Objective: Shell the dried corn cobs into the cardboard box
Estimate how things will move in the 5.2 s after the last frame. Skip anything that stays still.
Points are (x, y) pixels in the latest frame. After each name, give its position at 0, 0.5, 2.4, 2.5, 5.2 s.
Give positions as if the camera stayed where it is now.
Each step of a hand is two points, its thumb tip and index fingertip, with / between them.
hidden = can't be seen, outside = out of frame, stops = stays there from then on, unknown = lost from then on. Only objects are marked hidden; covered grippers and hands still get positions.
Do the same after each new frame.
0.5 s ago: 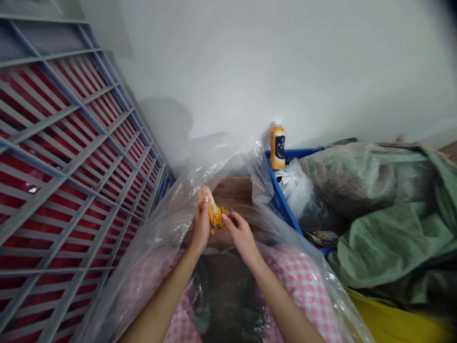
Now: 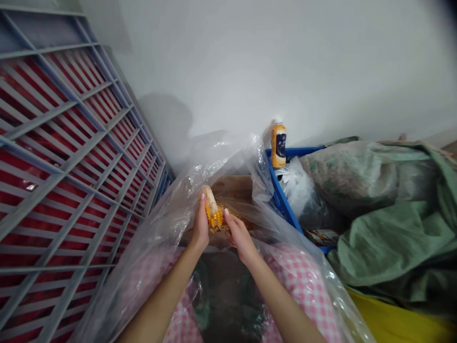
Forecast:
partly shelled yellow corn cob: (213, 208) (216, 212) (218, 207) (218, 210) (229, 221)
right hand: (225, 211)/(220, 222) (224, 213)/(220, 219) (220, 214)/(223, 218) (224, 214)/(224, 220) (247, 202)/(232, 221)

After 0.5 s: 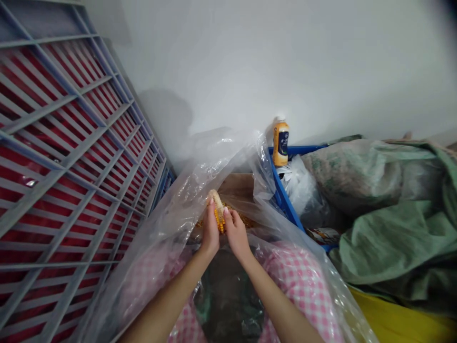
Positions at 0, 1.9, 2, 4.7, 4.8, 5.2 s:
partly shelled yellow corn cob: (218, 210) (219, 205) (220, 208) (231, 219) (230, 218) (233, 220)
left hand: (211, 203)/(213, 196) (212, 200)/(215, 196) (213, 201)/(215, 196) (223, 207)/(230, 207) (225, 207)/(230, 208) (234, 212)/(234, 213)
right hand: (225, 211)/(222, 217) (222, 212)/(225, 216) (225, 211)/(225, 218) (249, 200)/(234, 219) (253, 198)/(234, 217) (243, 201)/(237, 220)

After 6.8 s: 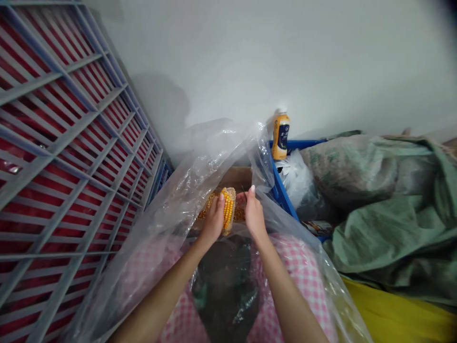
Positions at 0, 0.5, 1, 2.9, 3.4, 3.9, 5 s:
right hand: (253, 187)/(236, 201) (243, 191)/(236, 211) (233, 196)/(228, 207) (249, 188)/(235, 205) (231, 195)/(230, 207) (240, 190)/(233, 206) (235, 191)/(232, 204)

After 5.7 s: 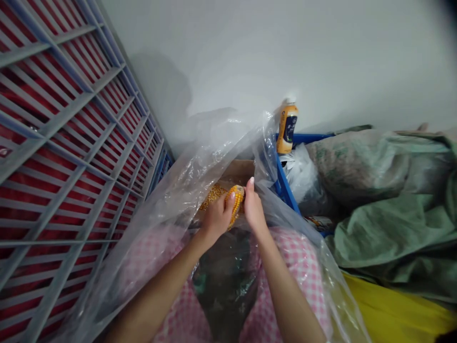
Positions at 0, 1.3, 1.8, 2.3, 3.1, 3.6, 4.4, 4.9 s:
partly shelled yellow corn cob: (234, 204) (235, 214) (225, 199) (227, 201) (230, 203) (232, 204) (236, 209) (237, 207)
left hand: (232, 195)/(235, 204) (232, 194)/(239, 210) (218, 187)/(224, 186) (217, 187)/(225, 186) (221, 188)/(231, 192) (228, 196)/(236, 199) (228, 193)/(237, 201) (234, 199)/(236, 207)
right hand: (249, 179)/(239, 200) (243, 184)/(244, 203) (233, 191)/(229, 200) (234, 189)/(227, 202) (250, 181)/(237, 199) (242, 185)/(236, 202) (250, 179)/(244, 200) (244, 181)/(243, 200)

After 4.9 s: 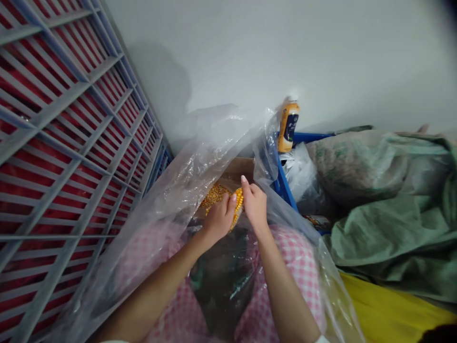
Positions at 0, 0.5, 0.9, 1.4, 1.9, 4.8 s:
partly shelled yellow corn cob: (236, 205) (229, 200) (226, 197) (228, 200) (226, 198) (214, 186)
left hand: (233, 196)/(234, 205) (222, 185)/(231, 187) (219, 187)/(225, 183) (219, 188)/(230, 192) (223, 189)/(229, 188) (205, 179)/(204, 175)
right hand: (244, 179)/(243, 198) (248, 180)/(245, 191) (233, 186)/(226, 198) (239, 184)/(233, 204) (233, 186)/(228, 201) (227, 208)/(227, 220)

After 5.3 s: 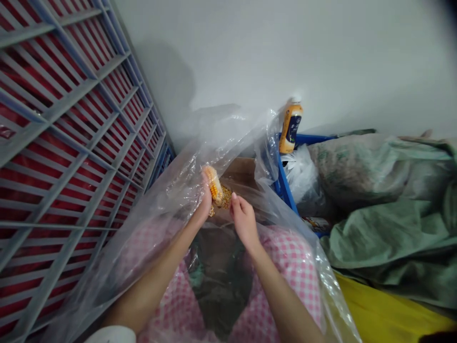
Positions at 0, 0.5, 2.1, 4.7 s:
partly shelled yellow corn cob: (222, 190) (229, 196) (229, 197) (231, 204)
right hand: (235, 195)/(230, 210) (244, 188)/(227, 192) (259, 180)/(240, 193) (251, 178)/(244, 197)

